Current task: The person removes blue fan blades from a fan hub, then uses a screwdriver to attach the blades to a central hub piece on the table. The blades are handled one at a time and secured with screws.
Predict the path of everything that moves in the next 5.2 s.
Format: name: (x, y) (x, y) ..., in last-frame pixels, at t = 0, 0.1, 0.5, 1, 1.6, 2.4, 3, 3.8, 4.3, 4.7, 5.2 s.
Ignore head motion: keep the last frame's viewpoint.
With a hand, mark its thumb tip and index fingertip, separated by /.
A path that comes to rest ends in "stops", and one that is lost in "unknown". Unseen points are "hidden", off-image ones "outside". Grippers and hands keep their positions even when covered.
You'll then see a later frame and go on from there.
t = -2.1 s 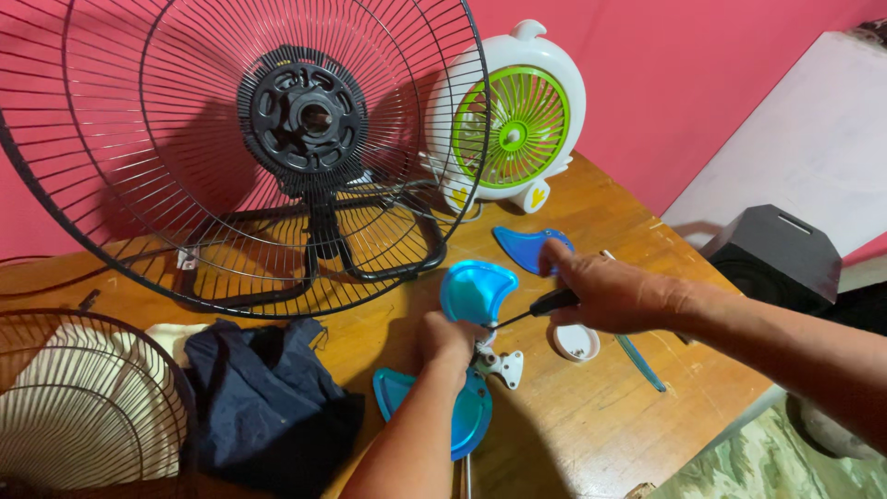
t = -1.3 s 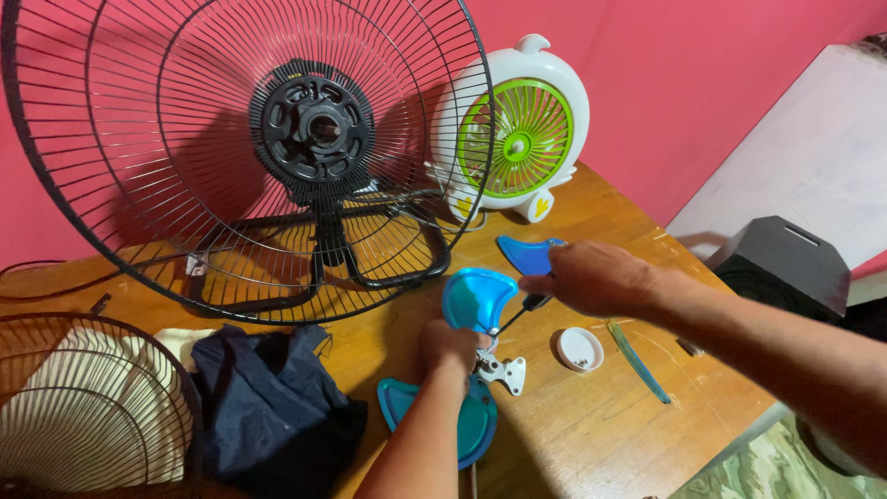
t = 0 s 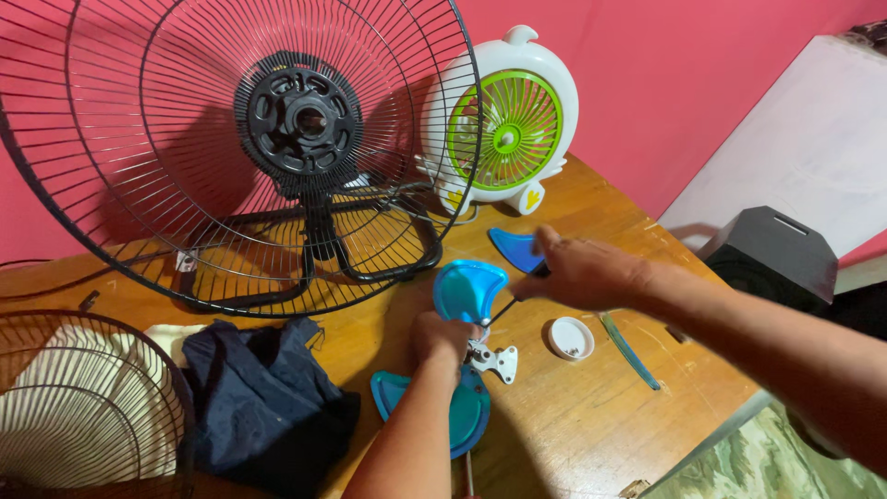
black-handled screwdriver: (518, 297) (518, 288) (519, 292) (520, 291) (519, 289) (508, 290) (520, 298) (516, 294) (513, 318) (546, 334) (507, 324)
right hand: (520, 290)/(543, 254) (515, 298)/(513, 264) (514, 305)/(515, 276) (524, 289)/(545, 275) (509, 303)/(505, 252) (498, 303)/(494, 274) (512, 288)/(528, 260) (510, 309)/(523, 286) (514, 316)/(527, 304) (531, 326)/(547, 334) (510, 325)/(512, 326)

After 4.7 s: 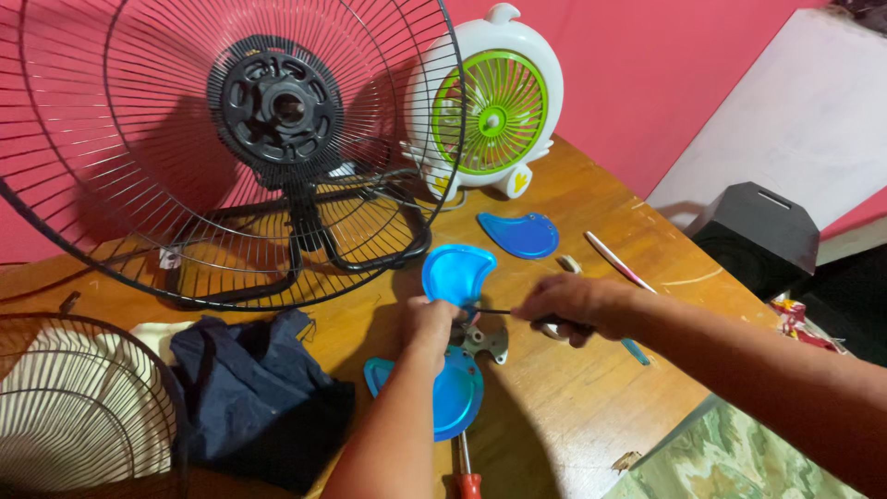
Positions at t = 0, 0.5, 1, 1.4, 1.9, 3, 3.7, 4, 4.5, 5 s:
black-handled screwdriver: (534, 317) (495, 308) (502, 303) (531, 301) (593, 331) (570, 311) (550, 338) (553, 345) (547, 336) (610, 290)
left hand: (462, 309)/(466, 308) (460, 315)/(460, 313) (459, 310)/(464, 305) (458, 312)/(456, 308) (460, 307)/(458, 303) (469, 319)/(465, 298) (383, 401)/(383, 379) (425, 414)/(414, 411) (474, 390)/(468, 360) (479, 351)/(472, 324)
right hand: (519, 310)/(535, 317) (498, 310)/(500, 310) (509, 299)/(508, 297) (507, 291)/(525, 308) (559, 300)/(571, 324) (573, 332)/(576, 328) (537, 361)/(542, 356) (531, 360)/(540, 365) (525, 352)/(532, 350) (585, 306)/(586, 300)

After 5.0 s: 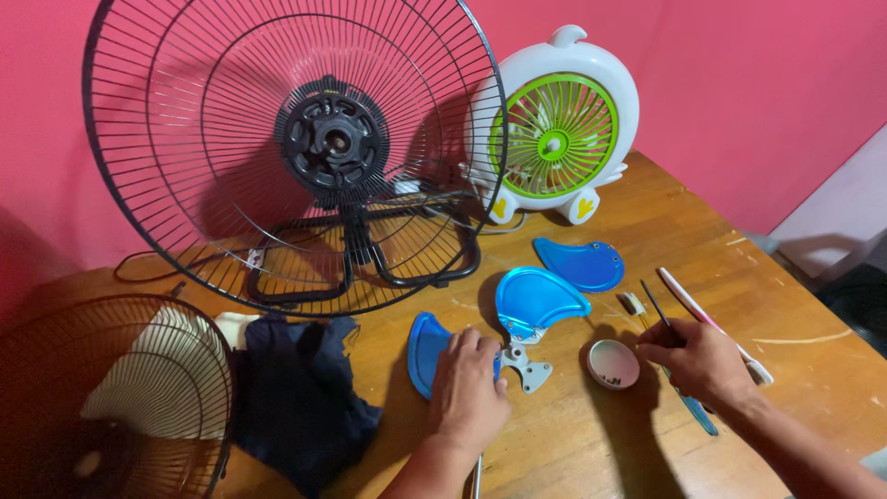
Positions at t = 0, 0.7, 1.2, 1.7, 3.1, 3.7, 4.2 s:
black-handled screwdriver: (672, 334) (623, 349) (622, 351) (662, 362) (595, 331) (594, 344) (596, 359)
metal hub with two blue blades: (514, 356) (515, 355) (515, 357) (515, 332) (561, 324) (530, 335) (518, 331)
left hand: (503, 382)/(498, 353) (488, 369)/(477, 333) (494, 380)/(495, 342) (500, 333)/(496, 328) (565, 341)/(562, 347) (536, 347)/(530, 353) (520, 350)/(511, 350)
right hand: (639, 348)/(643, 341) (620, 375)/(625, 377) (621, 377)/(625, 372) (626, 342)/(622, 349) (566, 334)/(575, 343) (564, 348)/(568, 356) (572, 381)/(580, 376)

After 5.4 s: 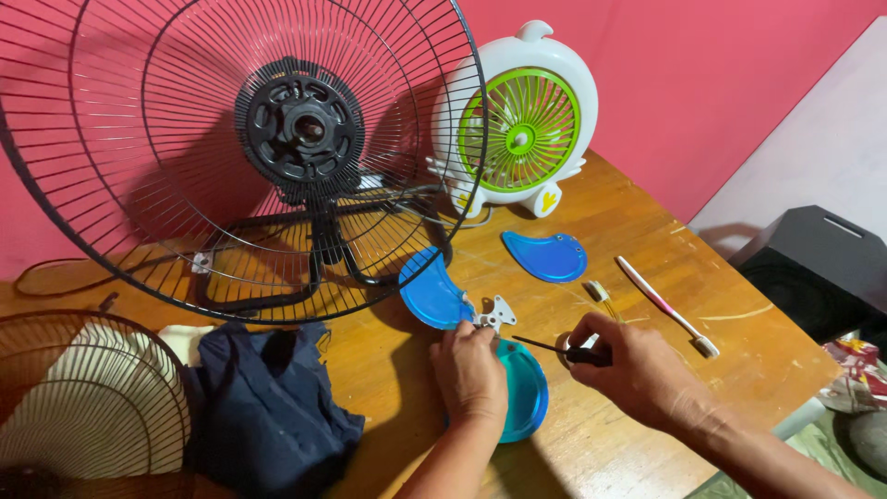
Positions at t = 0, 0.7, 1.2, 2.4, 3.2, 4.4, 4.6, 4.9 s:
black-handled screwdriver: (571, 352) (550, 344) (541, 334) (489, 313) (502, 308) (535, 319) (536, 314) (538, 326)
left hand: (490, 339)/(492, 333) (491, 345)/(490, 336) (495, 346)/(489, 334) (496, 345)/(487, 339) (493, 372)/(479, 348) (502, 370)/(492, 346) (506, 371)/(489, 342) (502, 376)/(493, 351)
right hand: (570, 365)/(578, 350) (547, 358)/(551, 334) (544, 346)/(541, 327) (483, 313)/(497, 286) (501, 307)/(504, 283) (538, 317)/(556, 294) (533, 314)/(543, 284) (533, 316)/(564, 295)

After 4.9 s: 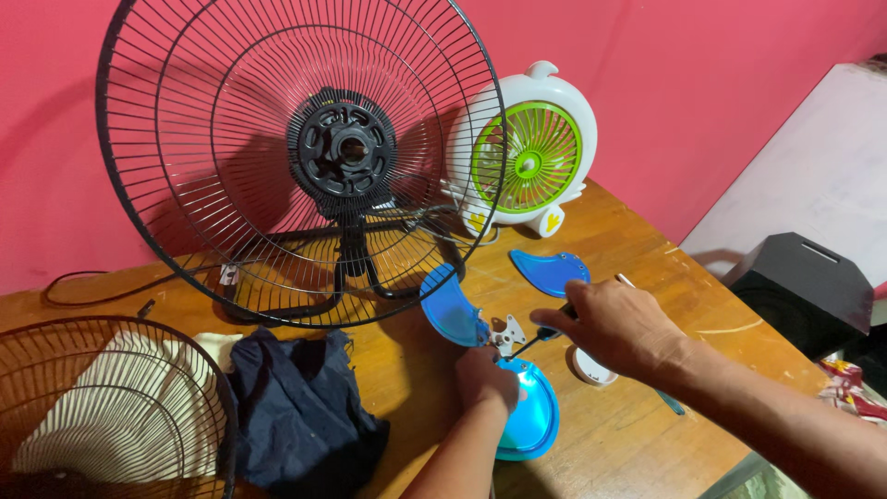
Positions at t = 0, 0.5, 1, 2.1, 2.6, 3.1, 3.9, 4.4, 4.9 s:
black-handled screwdriver: (550, 328) (537, 317) (533, 325) (531, 320) (533, 322) (537, 313) (535, 320) (527, 317) (533, 321)
right hand: (546, 319)/(573, 301) (531, 327)/(533, 292) (535, 325)/(542, 305) (533, 326)/(523, 292) (526, 322)/(536, 299) (531, 321)/(558, 303) (525, 317)/(543, 300) (517, 319)/(516, 284) (517, 334)/(530, 307)

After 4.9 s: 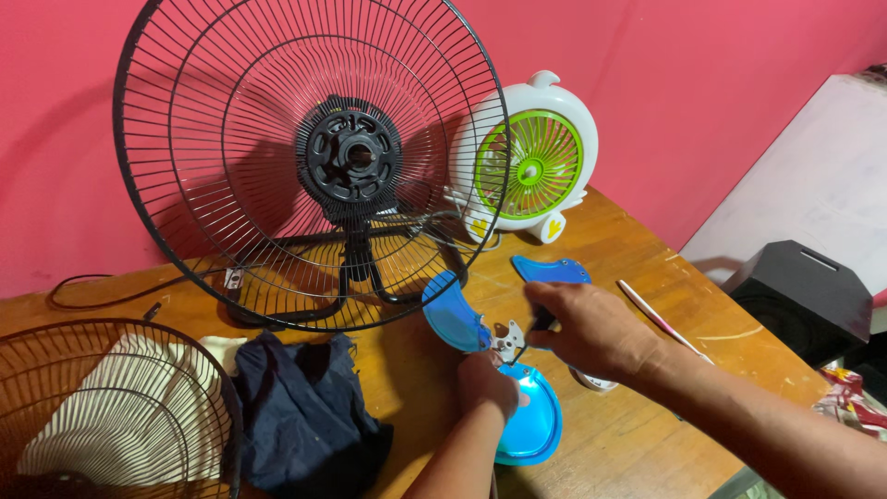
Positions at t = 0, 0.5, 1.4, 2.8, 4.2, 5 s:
black-handled screwdriver: (538, 324) (537, 326) (531, 355) (600, 342) (604, 262) (594, 342)
single blue fan blade: (553, 272) (553, 272) (553, 272) (553, 272) (569, 286) (561, 304)
left hand: (527, 394)/(502, 364) (515, 377)/(501, 355) (508, 378)/(499, 354) (505, 383)/(492, 353) (519, 326)/(521, 325) (525, 366)/(513, 342)
right hand: (521, 337)/(534, 310) (533, 339)/(537, 312) (540, 354)/(540, 352) (593, 361)/(597, 349) (589, 279)/(592, 285) (564, 331)/(572, 336)

